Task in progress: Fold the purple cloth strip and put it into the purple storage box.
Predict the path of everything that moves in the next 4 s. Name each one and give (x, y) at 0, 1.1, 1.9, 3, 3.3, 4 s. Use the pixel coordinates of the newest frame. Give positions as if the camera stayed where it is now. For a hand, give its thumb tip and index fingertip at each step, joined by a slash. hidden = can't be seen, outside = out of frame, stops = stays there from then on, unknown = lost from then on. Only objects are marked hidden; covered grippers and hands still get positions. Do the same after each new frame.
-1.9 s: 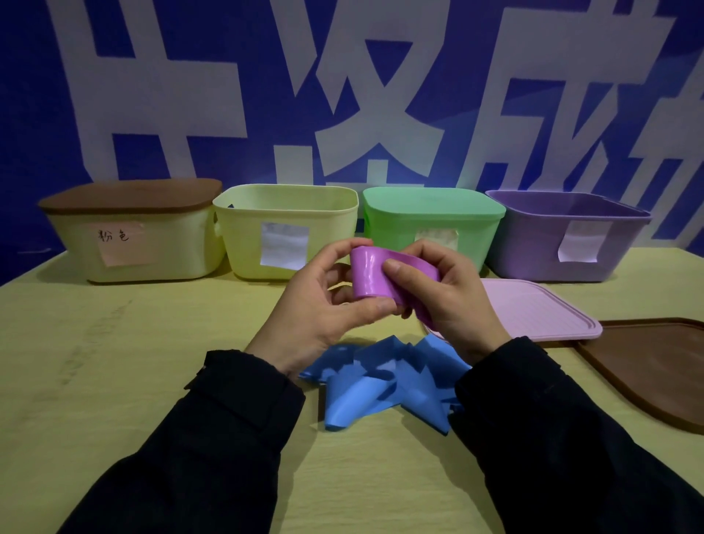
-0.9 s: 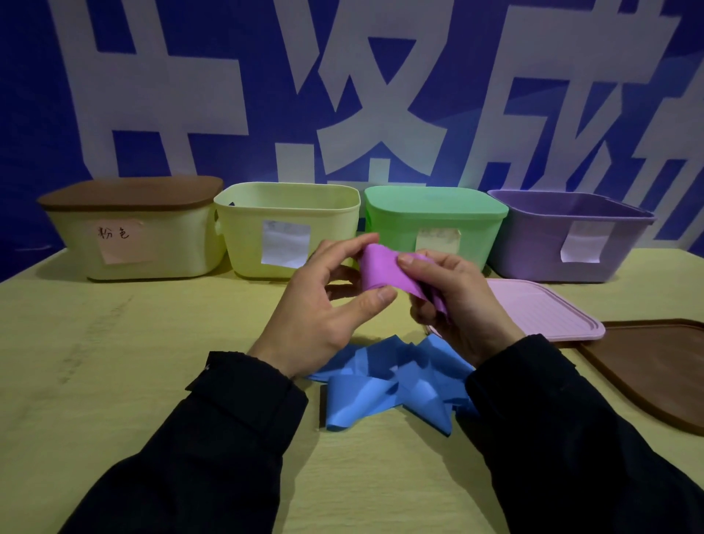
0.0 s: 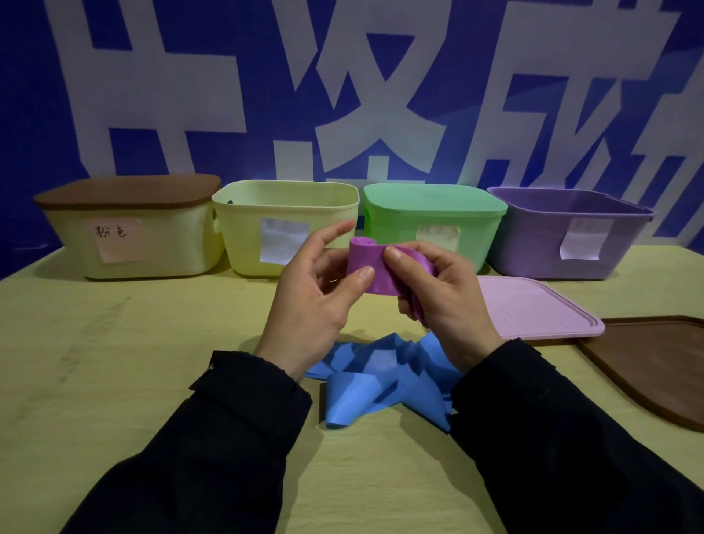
left hand: (374, 271)/(357, 218) (375, 266)/(349, 228) (371, 258)/(339, 231) (358, 262)/(360, 242) (362, 264)/(350, 243) (366, 269)/(366, 238)
right hand: (390, 251)/(383, 261) (397, 273)/(400, 263) (414, 252)/(406, 252) (413, 250)/(412, 251) (417, 248)/(412, 250) (403, 255)/(397, 253)

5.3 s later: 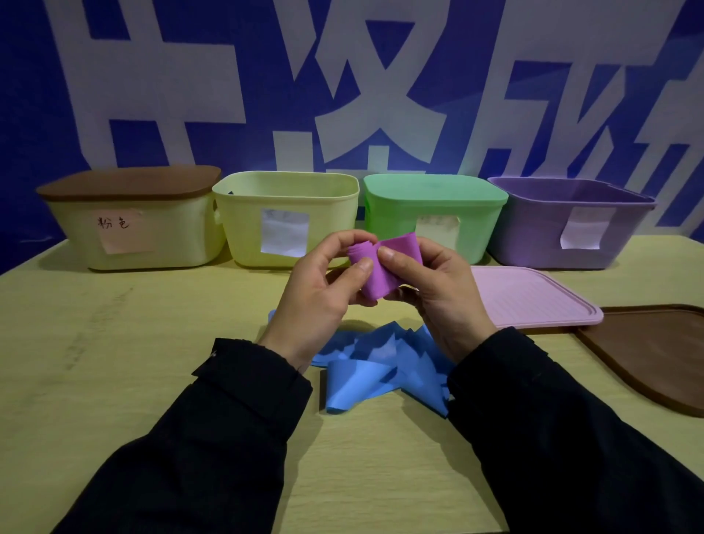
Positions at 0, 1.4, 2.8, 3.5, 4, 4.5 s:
purple cloth strip: (382, 268) (366, 257) (361, 255) (486, 230) (564, 214) (572, 218)
left hand: (378, 260)/(378, 242) (382, 261)/(369, 229) (356, 255)/(364, 241) (479, 230)/(483, 218) (554, 209)/(551, 209) (566, 237)/(559, 206)
right hand: (382, 255)/(377, 251) (374, 260)/(383, 264) (366, 264)/(384, 261) (499, 239)/(504, 228) (576, 218)/(577, 216) (584, 225)/(585, 222)

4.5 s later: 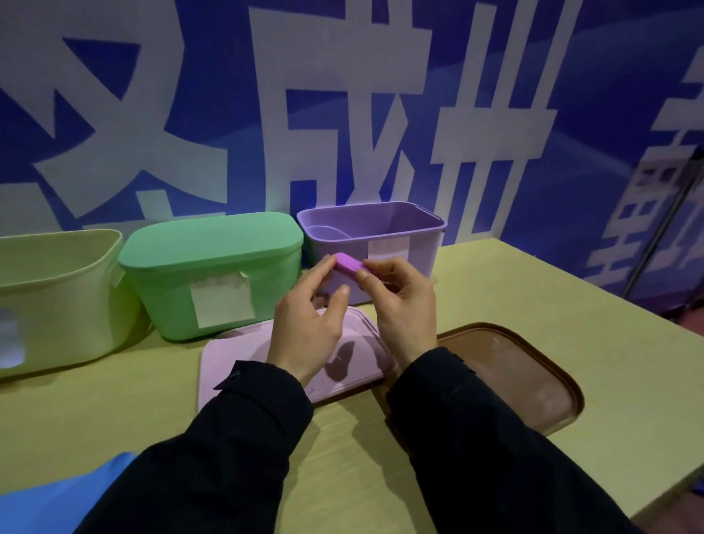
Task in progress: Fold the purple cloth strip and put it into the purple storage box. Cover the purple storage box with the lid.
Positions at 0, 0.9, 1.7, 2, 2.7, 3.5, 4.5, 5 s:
purple cloth strip: (349, 264) (337, 218) hidden hidden hidden hidden hidden hidden
light purple box lid: (343, 358) (343, 358) (287, 370) (266, 367) (394, 225) (364, 208) (359, 216) (347, 217)
left hand: (344, 287)/(335, 252) (310, 282)/(318, 255) (258, 352)/(270, 344) (220, 305)/(214, 283) (334, 232)/(313, 224) (341, 220)/(312, 214) (355, 225)/(334, 230) (365, 223)/(341, 235)
right hand: (360, 271)/(362, 266) (330, 214)/(350, 222) (297, 414)/(296, 399) (320, 359)/(323, 343) (457, 260)/(441, 227) (399, 228)/(392, 214) (370, 220)/(387, 222) (344, 219)/(351, 207)

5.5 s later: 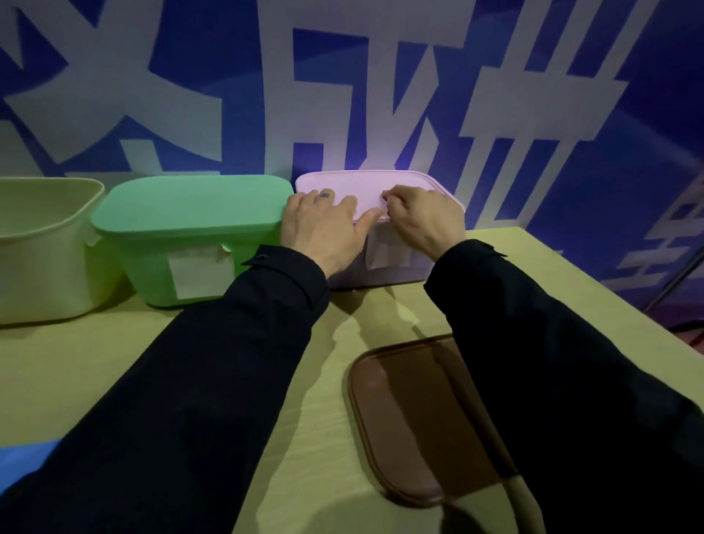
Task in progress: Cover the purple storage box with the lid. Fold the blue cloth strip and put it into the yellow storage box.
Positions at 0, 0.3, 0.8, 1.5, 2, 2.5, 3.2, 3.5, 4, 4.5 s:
left hand: (375, 208)/(345, 211) (360, 196)/(345, 210) (268, 228)/(266, 251) outside outside outside outside outside outside outside
right hand: (393, 189)/(388, 199) (385, 189)/(381, 203) (295, 231)/(302, 259) outside outside outside outside outside outside outside

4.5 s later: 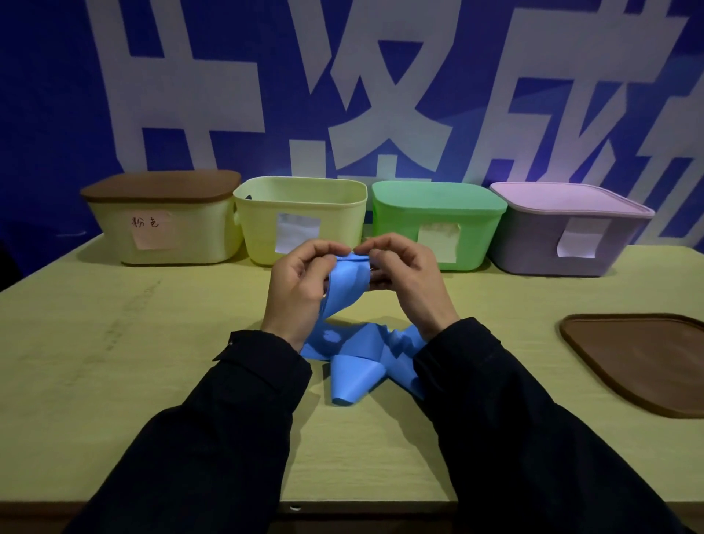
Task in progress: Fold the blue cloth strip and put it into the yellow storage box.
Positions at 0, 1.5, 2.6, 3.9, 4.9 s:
blue cloth strip: (345, 283) (355, 266) (355, 273) (364, 266) (370, 264)
left hand: (335, 255)/(348, 256) (353, 236)/(362, 225) (352, 256)/(349, 236) (355, 260)/(356, 255) (358, 252)/(353, 234)
right hand: (369, 255)/(358, 256) (370, 230)/(371, 225) (367, 249)/(361, 242) (373, 246)/(363, 223) (366, 259)/(355, 250)

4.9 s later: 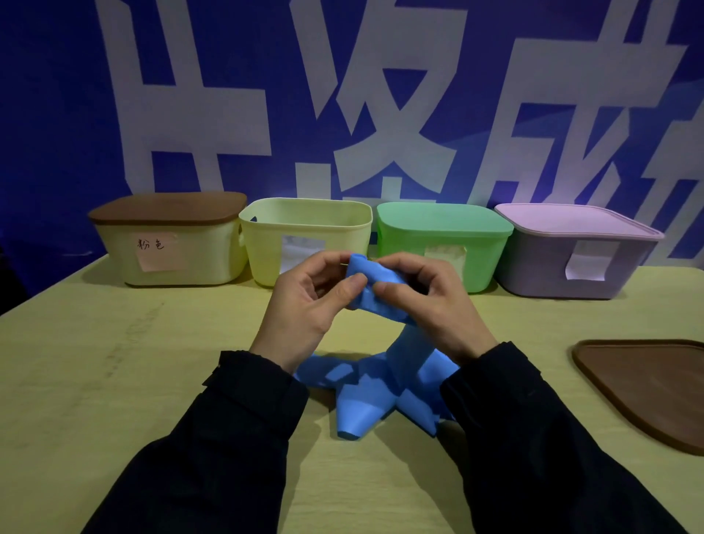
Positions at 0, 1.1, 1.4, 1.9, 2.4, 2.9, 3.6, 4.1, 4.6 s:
left hand: (365, 279)/(359, 260) (360, 281)/(352, 254) (357, 275)/(362, 260) (358, 281)/(363, 258) (362, 279)/(354, 245) (363, 285)/(362, 260) (360, 283)/(352, 264) (357, 274)/(355, 257) (364, 280)/(360, 260)
right hand: (373, 286)/(362, 277) (362, 283)/(364, 278) (368, 279)/(374, 279) (374, 292)/(383, 295) (375, 281)/(384, 286) (369, 282)/(376, 284) (381, 281)/(397, 293) (385, 275)/(400, 290) (377, 280)/(393, 295)

